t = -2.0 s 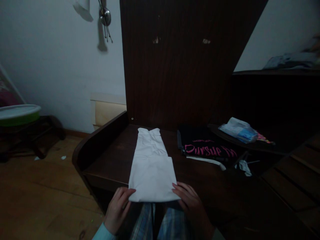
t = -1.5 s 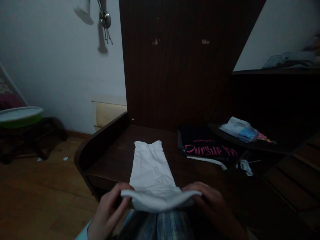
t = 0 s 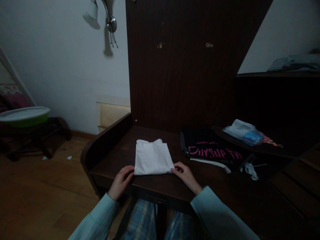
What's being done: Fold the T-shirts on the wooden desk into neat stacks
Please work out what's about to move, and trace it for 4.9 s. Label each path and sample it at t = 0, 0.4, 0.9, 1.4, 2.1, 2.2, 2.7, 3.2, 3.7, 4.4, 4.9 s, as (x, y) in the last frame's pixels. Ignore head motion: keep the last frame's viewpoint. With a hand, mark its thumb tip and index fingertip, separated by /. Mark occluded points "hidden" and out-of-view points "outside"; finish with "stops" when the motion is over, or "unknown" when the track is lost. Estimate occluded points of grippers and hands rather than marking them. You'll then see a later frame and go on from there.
white T-shirt: (153, 159) (153, 158) (153, 159) (153, 159) (153, 159) (152, 159) (154, 166) (153, 165) (153, 159) (154, 177) (170, 185)
left hand: (134, 173)/(137, 171) (136, 170)/(135, 166) (138, 169)/(137, 168) (137, 170)/(140, 169) (137, 172)/(136, 172) (136, 172)/(135, 172) (137, 182)/(135, 184) (138, 150)/(138, 149) (136, 140)/(135, 140) (143, 197)/(148, 193) (157, 152)/(158, 152)
right hand: (171, 169)/(172, 170) (173, 171)/(172, 170) (173, 171)/(173, 171) (174, 171)/(173, 171) (175, 172)/(174, 171) (175, 171)/(175, 170) (178, 178)/(178, 174) (165, 149)/(164, 148) (165, 140)/(165, 139) (163, 211)/(160, 185) (177, 172)/(171, 167)

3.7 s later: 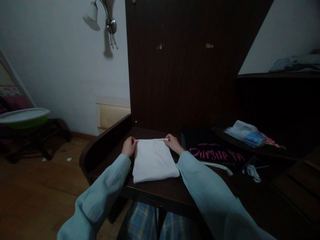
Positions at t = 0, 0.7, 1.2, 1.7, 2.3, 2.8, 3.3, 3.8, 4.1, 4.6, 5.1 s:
white T-shirt: (154, 161) (155, 180) (171, 188) (169, 207) (201, 127) (209, 137) stops
left hand: (136, 142)/(136, 142) (144, 202)/(149, 197) (157, 155)/(159, 155) (160, 172)/(159, 173) (145, 160)/(146, 159) (150, 167)/(150, 164) (158, 153)/(156, 144) unknown
right hand: (165, 142)/(165, 140) (164, 216)/(161, 188) (179, 176)/(173, 170) (165, 187)/(161, 183) (218, 133)/(218, 129) (223, 148)/(225, 147) (164, 158)/(166, 147) unknown

